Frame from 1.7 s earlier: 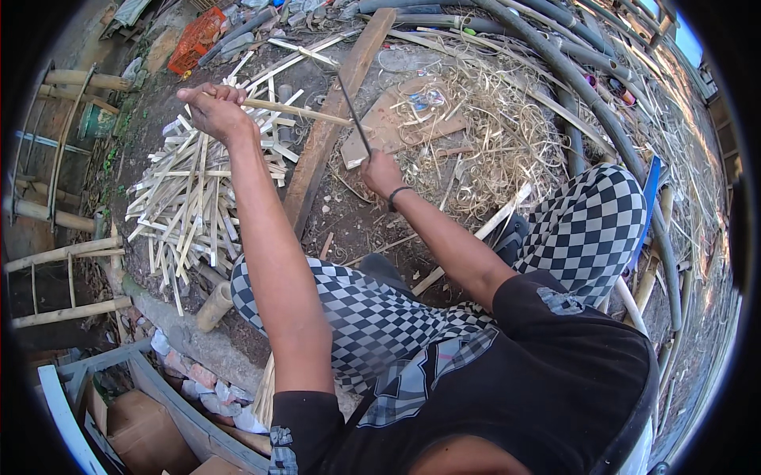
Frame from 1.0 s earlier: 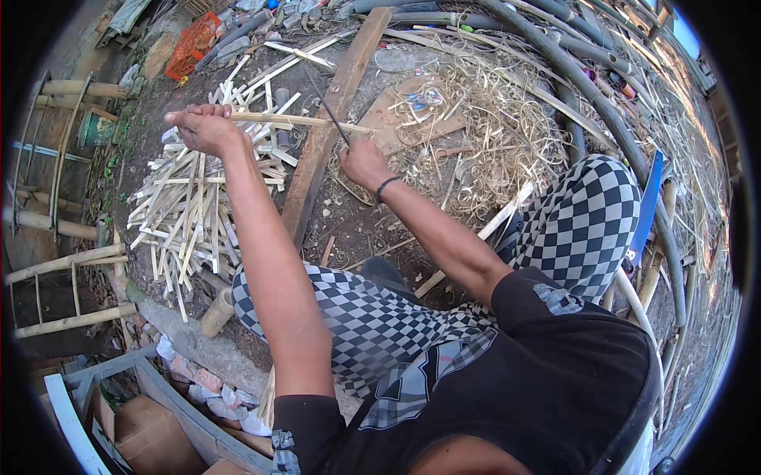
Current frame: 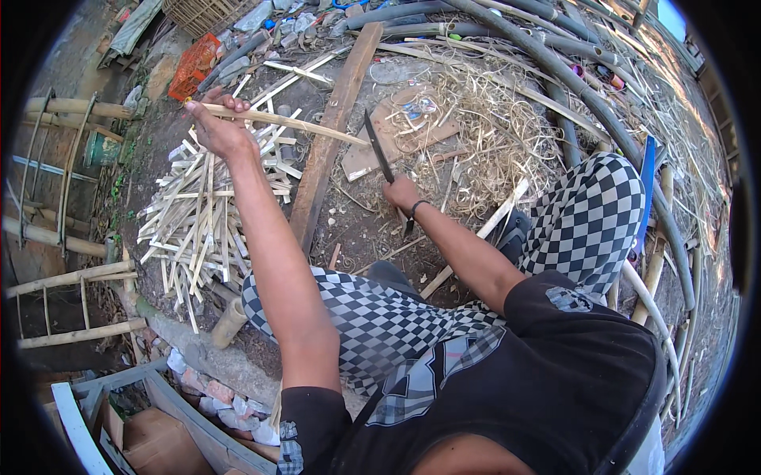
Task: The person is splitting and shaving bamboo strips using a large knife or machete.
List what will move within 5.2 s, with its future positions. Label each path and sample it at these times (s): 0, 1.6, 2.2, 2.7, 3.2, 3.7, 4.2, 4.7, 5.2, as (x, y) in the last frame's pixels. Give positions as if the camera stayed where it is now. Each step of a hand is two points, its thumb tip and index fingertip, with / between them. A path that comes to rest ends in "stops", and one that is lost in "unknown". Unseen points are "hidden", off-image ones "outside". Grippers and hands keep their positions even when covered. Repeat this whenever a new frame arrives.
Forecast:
machete with dark blade: (379, 152) (371, 155) (336, 134) (353, 139) (349, 147) (375, 152) (328, 123) (348, 134) (360, 145)
tapered pale bamboo strip: (283, 120) (284, 131) (290, 129) (296, 127) (293, 130) (284, 126) (293, 119) (293, 131) (295, 133)
left hand: (186, 102)/(220, 91) (182, 113)/(207, 127) (176, 113)/(218, 110) (192, 95)/(228, 108) (186, 101)/(225, 112) (186, 101)/(228, 111) (185, 104)/(230, 113) (181, 120)/(223, 125) (183, 120)/(223, 125)
right hand: (386, 181)/(393, 183) (379, 177)/(382, 177) (349, 171)/(359, 172) (364, 174)/(370, 175) (367, 175)/(371, 174) (387, 182)/(395, 182) (340, 165)/(345, 163) (358, 170)/(362, 167) (369, 172)/(374, 168)

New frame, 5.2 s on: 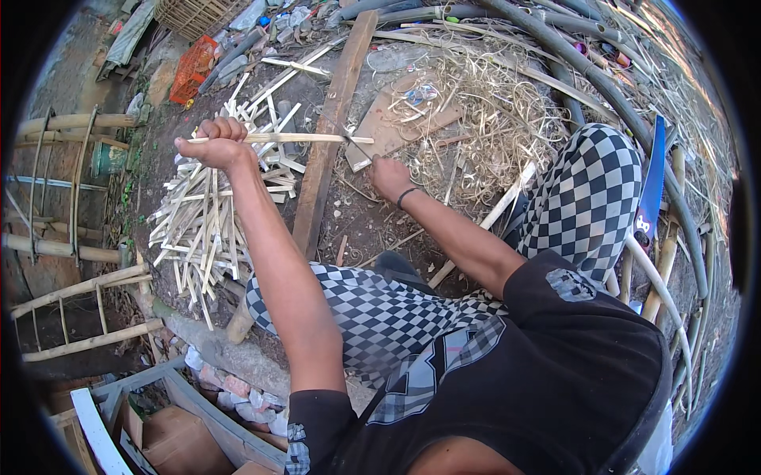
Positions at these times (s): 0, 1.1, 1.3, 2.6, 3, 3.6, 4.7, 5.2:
machete with dark blade: (353, 140) (336, 147) (377, 156) (352, 134) (382, 143) (296, 126) (306, 129) (327, 126)
tapered pale bamboo strip: (282, 138) (274, 138) (276, 129) (282, 127) (284, 122) (282, 134) stops
left hand: (171, 139)/(211, 138) (170, 133)/(210, 135) (170, 129)/(209, 132) (186, 98)/(222, 117) (181, 101)/(220, 115) (183, 116)/(207, 133) stops
right hand: (365, 167)/(370, 162) (356, 170)/(360, 166) (380, 176)/(385, 172) (363, 171)/(372, 169) (394, 174)/(402, 174) (325, 163)/(331, 164) (332, 167)/(336, 165) (342, 164)/(348, 163)

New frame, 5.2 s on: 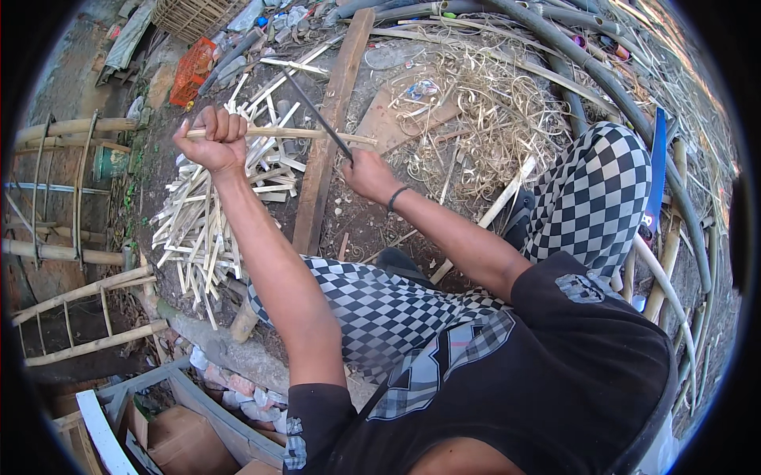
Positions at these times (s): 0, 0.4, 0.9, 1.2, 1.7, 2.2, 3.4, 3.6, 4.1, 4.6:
machete with dark blade: (326, 126) (302, 136) (331, 130) (315, 134) (348, 134) (372, 145) (373, 142) (314, 132) (378, 147) (294, 122)
left hand: (181, 117)/(206, 133) (177, 125)/(202, 140) (180, 113)/(204, 131) (180, 127)/(203, 143) (182, 113)/(206, 131) (178, 119)/(206, 131) (177, 118)/(206, 126) (174, 119)/(202, 129) (168, 135)/(198, 131) (177, 105)/(214, 106)
right hand: (342, 163)/(347, 163) (334, 173)/(338, 168) (352, 164)/(358, 163) (345, 170)/(351, 168) (369, 169)/(375, 166) (380, 176)/(388, 176) (381, 176)/(389, 176) (339, 170)/(346, 165) (384, 180)/(394, 183) (320, 159)/(330, 158)

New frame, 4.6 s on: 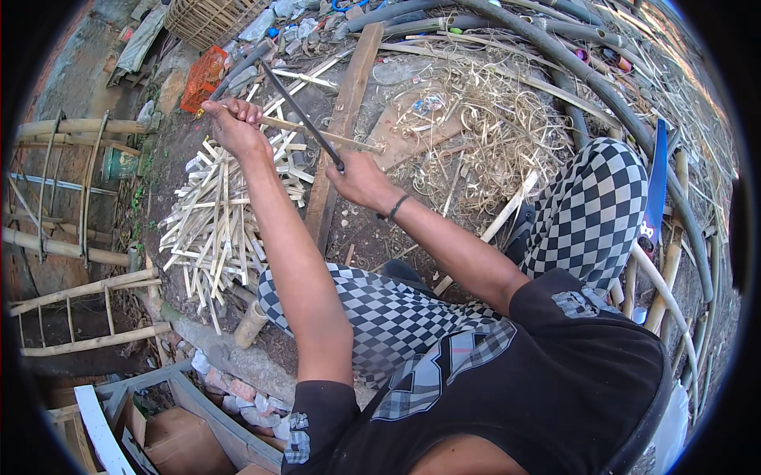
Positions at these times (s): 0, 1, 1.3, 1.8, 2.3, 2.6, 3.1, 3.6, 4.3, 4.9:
machete with dark blade: (312, 127) (340, 141) (392, 152) (354, 134) (344, 133) (344, 129) (338, 141) (357, 144) (350, 145) (393, 162)
tapered pale bamboo strip: (297, 127) (293, 144) (291, 142) (284, 118) (303, 127) (304, 129) (299, 134) (290, 136) (284, 138) (194, 189)
left hand: (201, 102)/(236, 106) (193, 132)/(223, 132) (191, 135)/(219, 130) (208, 105)/(237, 101) (212, 114)/(244, 113) (210, 112)/(243, 113) (202, 126)/(234, 124) (201, 135)/(234, 134) (197, 134)/(225, 121) (116, 167)/(151, 166)
right hand: (336, 165)/(345, 165) (363, 172)/(369, 171) (401, 185)/(409, 185) (373, 170)/(381, 172) (365, 170)/(370, 170) (353, 160)/(358, 162) (356, 171)/(363, 173) (368, 176)/(373, 176) (373, 181)/(377, 179) (400, 189)/(412, 189)

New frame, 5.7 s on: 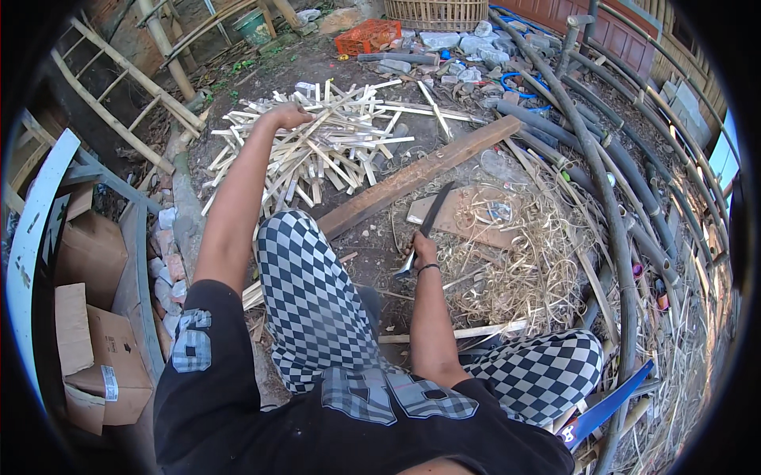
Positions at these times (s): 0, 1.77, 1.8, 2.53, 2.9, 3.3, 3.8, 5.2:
machete with dark blade: (434, 210) (534, 168) (540, 167) (424, 161) (475, 127) (435, 84) (434, 86) (419, 115)
grey-green bamboo strip: hidden (498, 182) (501, 182) (445, 170) (430, 156) (417, 155) (420, 160) (410, 150)
left hand: (311, 118)/(298, 116) (395, 180)/(410, 160) (398, 179)/(412, 156) (462, 126)/(466, 103) (437, 99)/(432, 80) (423, 90)/(425, 74) (423, 101)/(424, 89) (409, 87)/(408, 78)
right hand: (413, 228)/(410, 235) (497, 170)/(485, 168) (496, 171)/(485, 170) (423, 200)/(428, 203) (453, 172)/(460, 164) (440, 130)/(444, 127) (437, 140)/(446, 136) (428, 153)/(438, 148)

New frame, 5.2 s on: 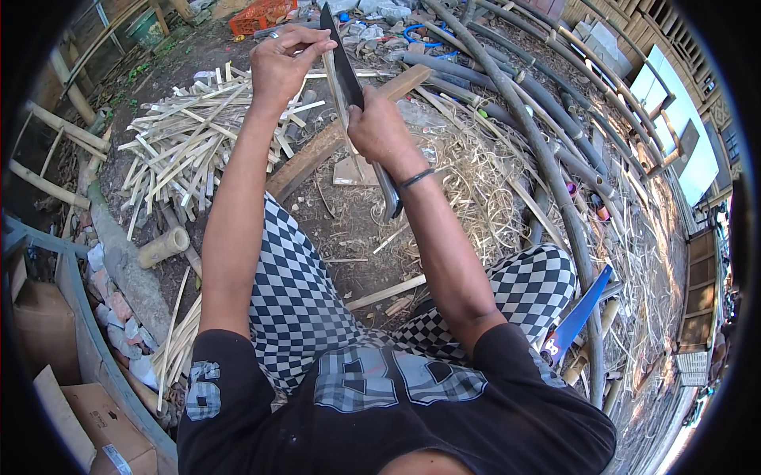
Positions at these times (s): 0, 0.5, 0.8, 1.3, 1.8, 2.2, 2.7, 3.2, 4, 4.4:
machete with dark blade: (344, 69) (353, 81) (354, 78) (346, 95) (354, 84) (352, 95) (355, 121) (356, 116) (367, 155) (376, 177)
right hand: (358, 104)/(366, 99) (356, 109)/(365, 107) (357, 105)/(364, 99) (355, 121)/(364, 115) (358, 126)/(364, 119) (361, 135)/(365, 129) (368, 156)/(372, 150) (366, 148)/(370, 142) (376, 181)/(380, 177) (385, 205)/(393, 197)

